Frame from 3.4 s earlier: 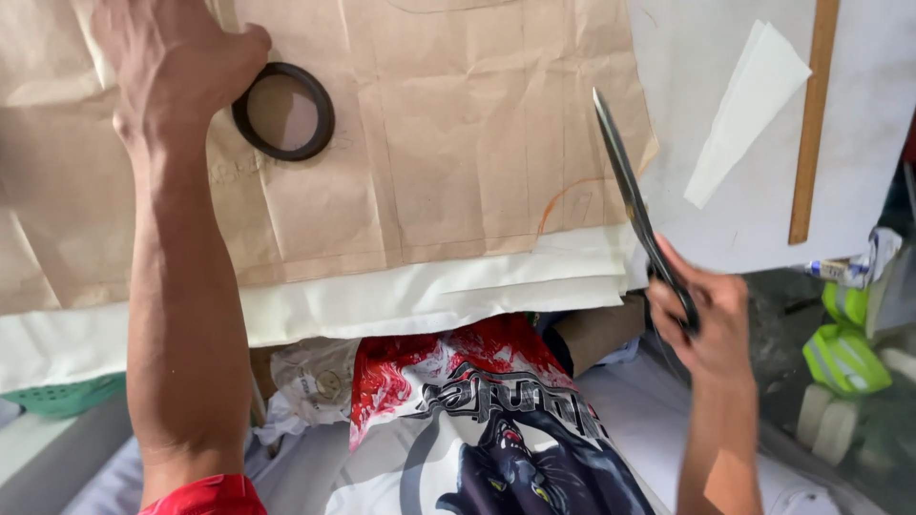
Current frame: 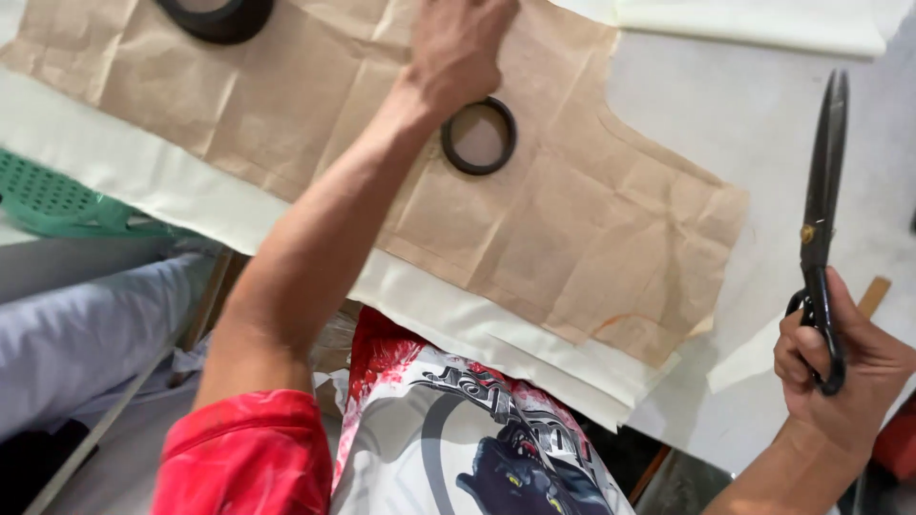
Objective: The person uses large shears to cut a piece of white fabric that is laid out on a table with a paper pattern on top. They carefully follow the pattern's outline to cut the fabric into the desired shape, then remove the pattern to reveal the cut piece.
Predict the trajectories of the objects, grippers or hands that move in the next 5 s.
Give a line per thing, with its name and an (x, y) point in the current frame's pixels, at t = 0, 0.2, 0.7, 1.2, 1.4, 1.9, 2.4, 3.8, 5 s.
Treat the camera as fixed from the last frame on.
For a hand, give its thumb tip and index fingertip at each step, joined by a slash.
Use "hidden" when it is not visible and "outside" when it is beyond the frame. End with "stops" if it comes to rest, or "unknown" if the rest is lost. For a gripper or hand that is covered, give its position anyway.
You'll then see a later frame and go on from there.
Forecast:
large black shears: (816, 236) (750, 170) (728, 117) (683, 82) (697, 100) (632, 66) (606, 54) (576, 41) (565, 34)
right hand: (803, 326)/(827, 271) (742, 264)/(760, 201) (773, 176)/(750, 119) (763, 111)/(704, 82) (777, 150)/(718, 97) (693, 110)/(650, 57) (663, 98)/(621, 47) (627, 89)/(588, 31) (623, 84)/(581, 25)

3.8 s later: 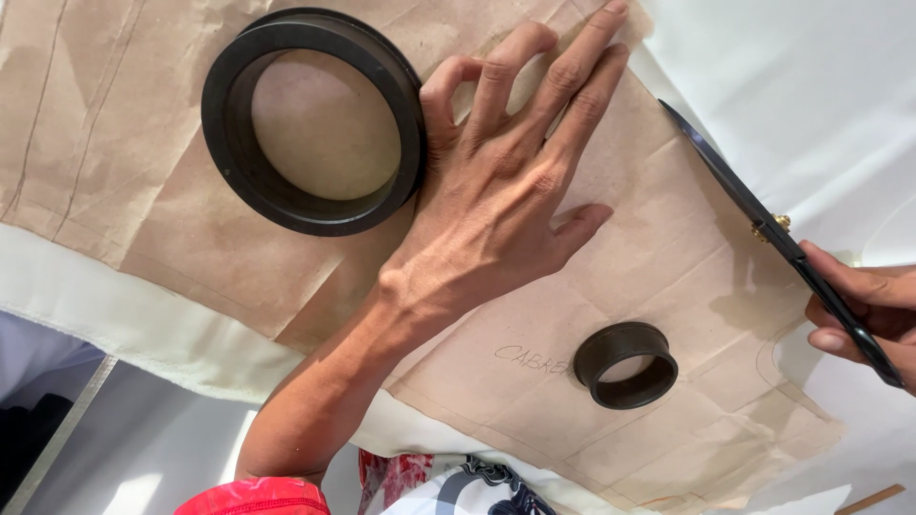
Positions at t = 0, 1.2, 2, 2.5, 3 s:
large black shears: (773, 232) (761, 209) (763, 206) (758, 200) (726, 234)
left hand: (585, 205)/(614, 52) (593, 215)/(618, 28) (579, 200)/(616, 32) (591, 193)/(623, 34) (515, 15)/(549, 25)
right hand: (815, 339)/(801, 242) (812, 327)/(793, 222) (806, 323)/(794, 218) (798, 320)/(794, 214) (761, 362)/(762, 263)

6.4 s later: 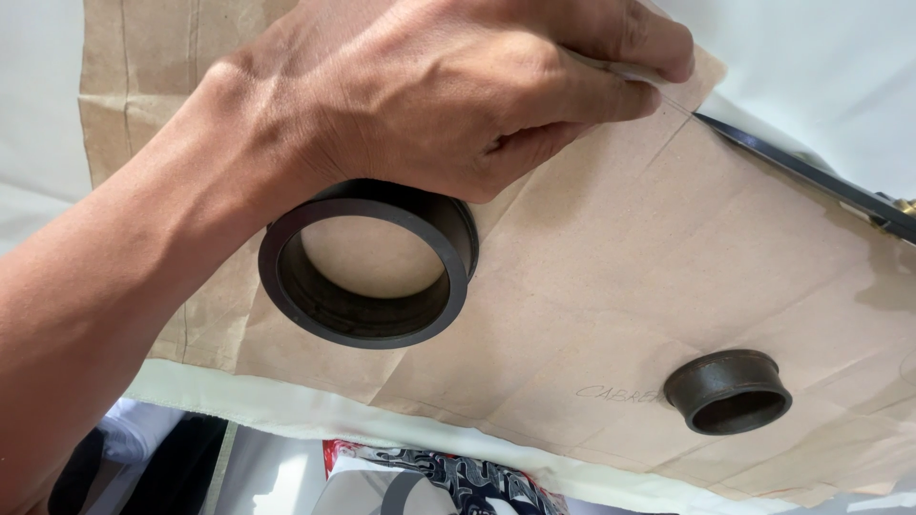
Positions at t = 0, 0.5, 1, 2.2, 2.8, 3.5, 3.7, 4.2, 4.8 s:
large black shears: hidden hidden hidden (587, 313) (589, 314) (592, 303) (594, 303) (595, 305) (602, 298)
left hand: (597, 99)/(650, 101) (602, 94)/(664, 99) (585, 80)/(670, 91) (601, 58)/(703, 70) (609, 43)/(718, 59) (602, 45)/(712, 57) (607, 39)/(707, 56) (600, 34)/(706, 59) (591, 39)/(705, 50)

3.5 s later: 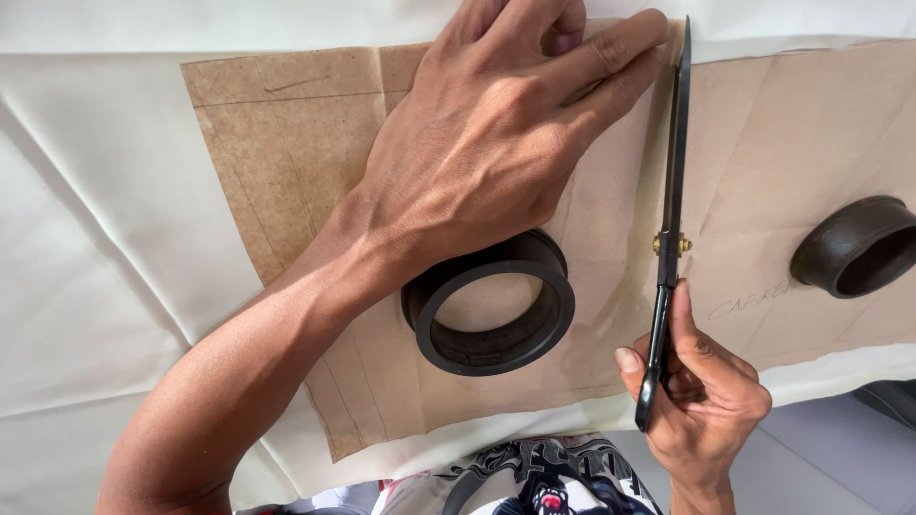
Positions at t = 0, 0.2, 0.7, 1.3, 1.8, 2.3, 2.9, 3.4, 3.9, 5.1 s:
large black shears: (670, 245) (672, 244) (674, 245) (677, 237) (697, 230) (858, 97) (896, 27) outside outside outside
left hand: (567, 79)/(656, 40) (568, 74)/(652, 42) (562, 76)/(653, 45) (556, 79)/(648, 41) (578, 88)/(649, 53) (597, 129)/(654, 113) (694, 199)/(637, 91) (645, 190)/(641, 95) (639, 204)/(630, 94) (616, 219)/(597, 111)
right hand: (624, 348)/(685, 287) (628, 355)/(685, 285) (643, 370)/(690, 288) (653, 364)/(694, 278) (702, 363)/(721, 272) outside/(900, 105) outside outside outside outside

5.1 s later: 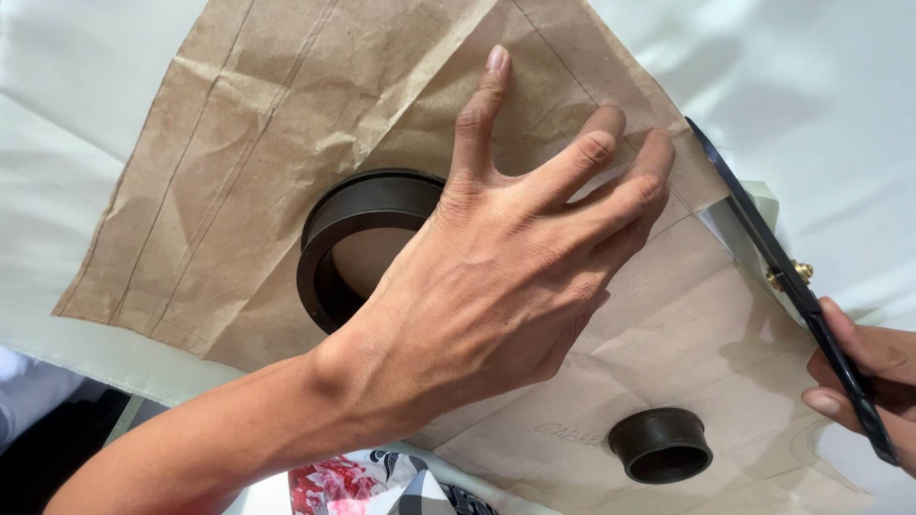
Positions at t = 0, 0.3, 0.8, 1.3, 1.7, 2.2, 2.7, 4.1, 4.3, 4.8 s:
large black shears: (790, 278) (795, 275) (789, 266) (786, 263) (787, 256) (787, 248) (785, 238) (774, 217) (776, 212) (768, 195)
left hand: (591, 262)/(664, 156) (578, 244)/(660, 149) (584, 206)/(618, 170) (576, 203)/(588, 87) (567, 198)/(588, 84) (559, 207)/(580, 82) (548, 196)/(566, 45) outside outside outside
right hand: (811, 397)/(818, 295) (826, 402)/(829, 296) (816, 393)/(823, 291) (818, 396)/(809, 286) (814, 388)/(822, 277) (826, 383)/(823, 265) (830, 377)/(822, 257) (823, 352)/(808, 230) (840, 361)/(814, 234) (811, 342)/(805, 214)

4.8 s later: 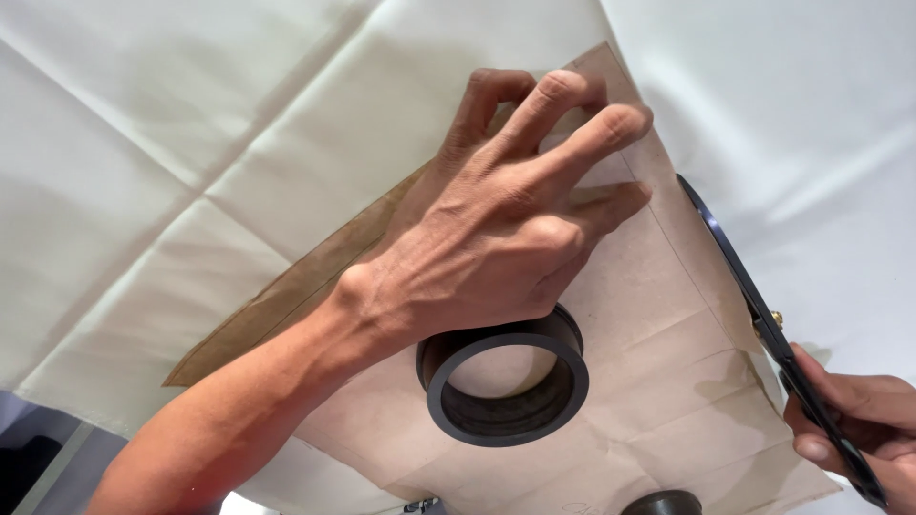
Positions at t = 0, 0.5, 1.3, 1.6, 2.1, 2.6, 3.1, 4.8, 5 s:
large black shears: (766, 323) (757, 310) (760, 292) (756, 280) (750, 263) (748, 251) (750, 245) hidden outside
left hand: (570, 181)/(609, 202) (570, 170)/(583, 199) (552, 158)/(574, 188) (555, 160)/(581, 184) (558, 159)/(576, 188) (569, 171)/(581, 179) (541, 171)/(562, 198) (608, 126)/(647, 64) (635, 209)/(639, 155)
right hand: (801, 446)/(795, 344) (783, 437)/(786, 331) (786, 424)/(789, 313) (777, 409)/(784, 300) (777, 400)/(781, 281) (779, 390)/(777, 270) (774, 381)/(776, 263) unknown

